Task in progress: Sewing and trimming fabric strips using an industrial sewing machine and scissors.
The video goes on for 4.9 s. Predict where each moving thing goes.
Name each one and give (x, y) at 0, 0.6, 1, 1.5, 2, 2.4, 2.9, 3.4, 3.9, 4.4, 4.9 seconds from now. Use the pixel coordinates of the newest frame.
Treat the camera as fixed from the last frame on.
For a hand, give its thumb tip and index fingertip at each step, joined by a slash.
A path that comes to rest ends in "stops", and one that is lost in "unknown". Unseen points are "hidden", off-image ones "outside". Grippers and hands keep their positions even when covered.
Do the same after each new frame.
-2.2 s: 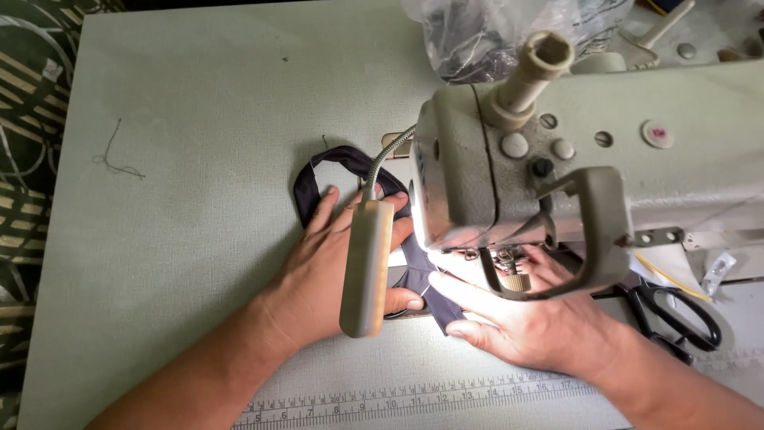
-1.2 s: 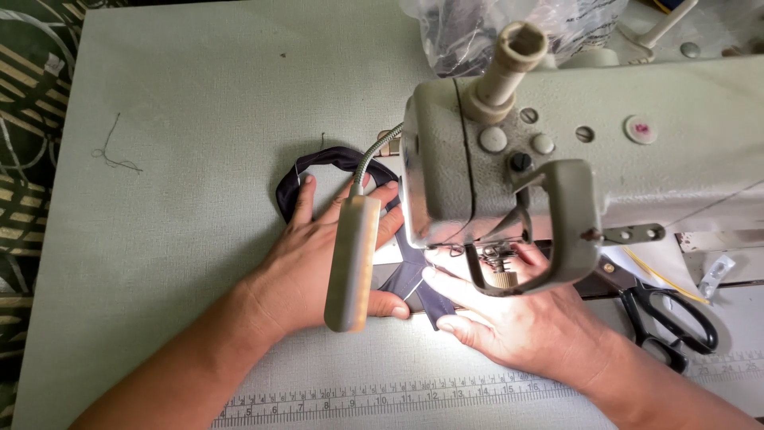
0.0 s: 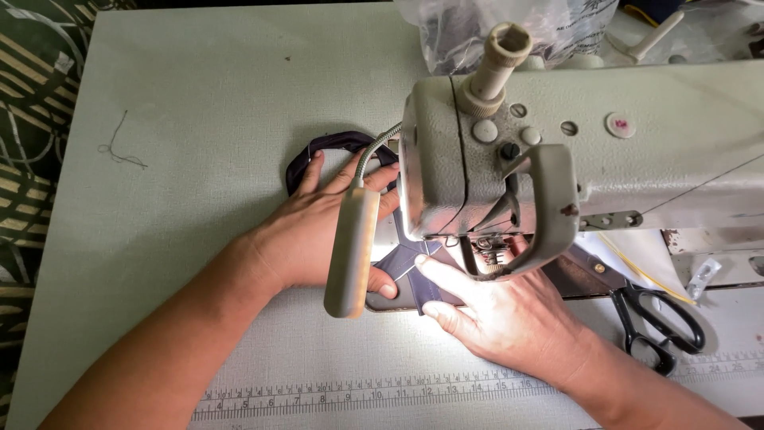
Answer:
left hand: (395, 300)/(401, 192) (410, 254)/(403, 212) (412, 273)/(408, 208) (424, 268)/(407, 205) (434, 288)/(405, 190) (436, 299)/(404, 196) (405, 267)/(398, 202) (387, 264)/(371, 259) (402, 261)/(400, 251) (397, 287)/(409, 210) (402, 290)/(413, 208)
right hand: (431, 309)/(425, 261) (430, 308)/(424, 260) (440, 304)/(435, 253) (433, 294)/(428, 252) (440, 300)/(434, 242) (436, 312)/(426, 259) (437, 312)/(423, 262) (436, 310)/(422, 260) stops

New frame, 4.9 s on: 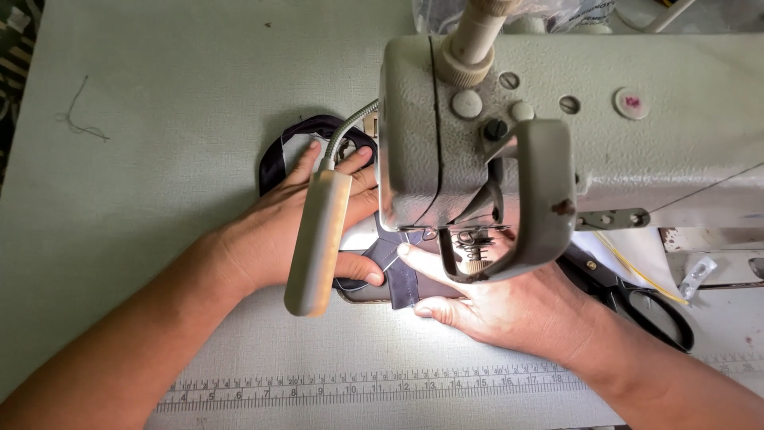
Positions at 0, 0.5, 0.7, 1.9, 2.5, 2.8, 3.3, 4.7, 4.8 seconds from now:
dark navy fabric strip loop: (387, 241) (386, 247) (387, 243) (391, 234) (388, 239) (388, 231) (390, 240) (389, 226) (388, 226)
left hand: (382, 280)/(398, 193) (385, 277)/(407, 191) (387, 273)/(397, 185) (381, 280)/(408, 176) (375, 280)/(407, 193) (377, 281)/(411, 176) (373, 278)/(417, 176) (373, 233)/(377, 212) (372, 240)/(382, 211)
right hand: (418, 308)/(407, 245) (416, 308)/(409, 245) (418, 307)/(409, 242) (419, 309)/(407, 241) (417, 310)/(405, 243) (414, 308)/(407, 242) (408, 306)/(408, 241) (397, 308)/(401, 243) (397, 309)/(401, 244)

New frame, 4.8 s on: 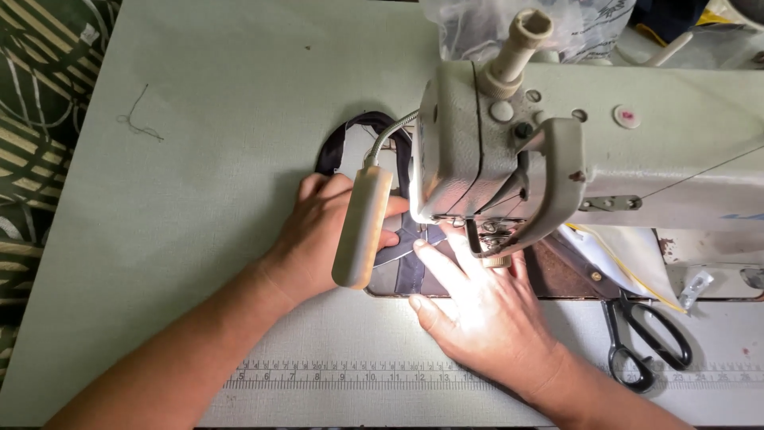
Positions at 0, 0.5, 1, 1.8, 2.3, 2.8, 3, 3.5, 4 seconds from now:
left hand: (394, 242)/(405, 216) (397, 259)/(409, 214) (397, 262)/(409, 215) (399, 263)/(415, 214) (396, 263)/(414, 215) (395, 265)/(414, 215) (396, 266)/(414, 214) (396, 264)/(413, 214) (415, 251)/(409, 213)

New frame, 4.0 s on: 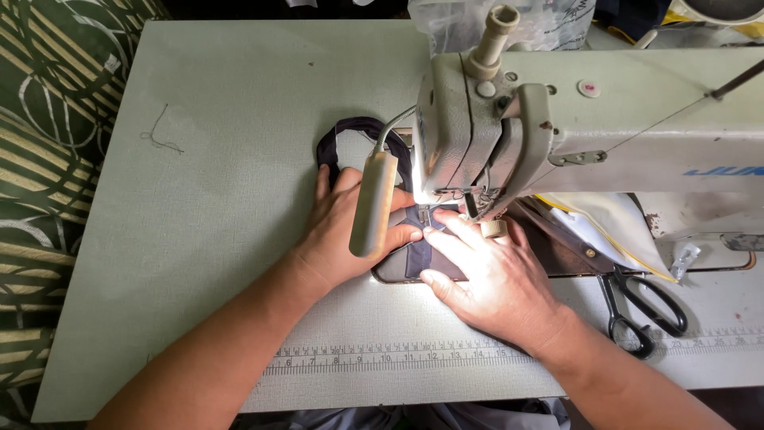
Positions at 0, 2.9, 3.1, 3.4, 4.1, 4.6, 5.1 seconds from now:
left hand: (420, 235)/(412, 203) (432, 239)/(406, 205) (431, 237)/(408, 201) (431, 244)/(409, 210) (421, 226)/(408, 200) (406, 235)/(398, 235) (409, 244)/(412, 237)

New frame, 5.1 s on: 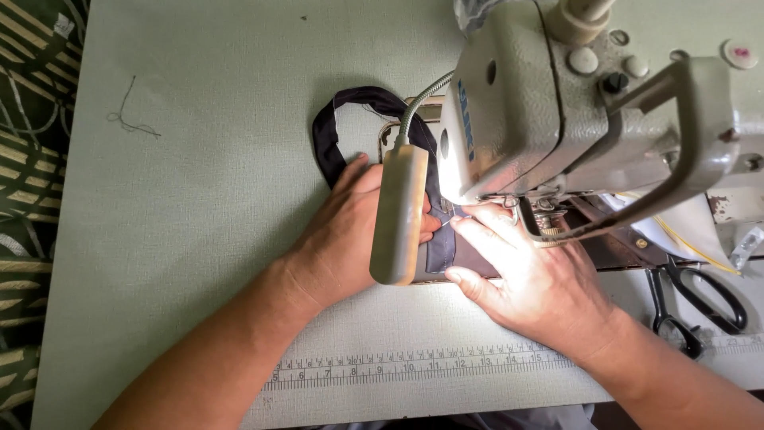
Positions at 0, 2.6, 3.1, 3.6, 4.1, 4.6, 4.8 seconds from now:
dark navy fabric strip loop: (438, 205) (432, 205) (431, 206) (425, 204) (436, 219) (440, 227) (441, 228)
left hand: (430, 240)/(434, 232) (433, 228)/(428, 182) (433, 230)/(426, 185) (404, 264)/(404, 210) (418, 274)/(400, 266) (443, 272)/(416, 203) (453, 276)/(417, 203)

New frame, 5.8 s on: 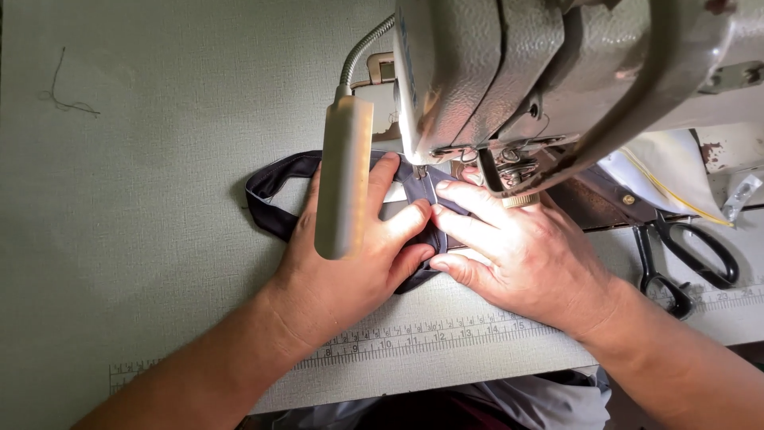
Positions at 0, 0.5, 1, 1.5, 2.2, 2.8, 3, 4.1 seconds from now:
left hand: (426, 248)/(423, 210) (426, 249)/(416, 221) (432, 248)/(416, 228) (430, 254)/(414, 205) (422, 241)/(397, 195) (405, 236)/(323, 127) (403, 230)/(353, 145) (439, 257)/(419, 200)
right hand: (436, 260)/(435, 211) (437, 264)/(434, 226) (448, 250)/(444, 201) (437, 265)/(434, 216) (434, 267)/(437, 226) (434, 271)/(434, 229) (434, 272)/(434, 228) (435, 270)/(435, 217)

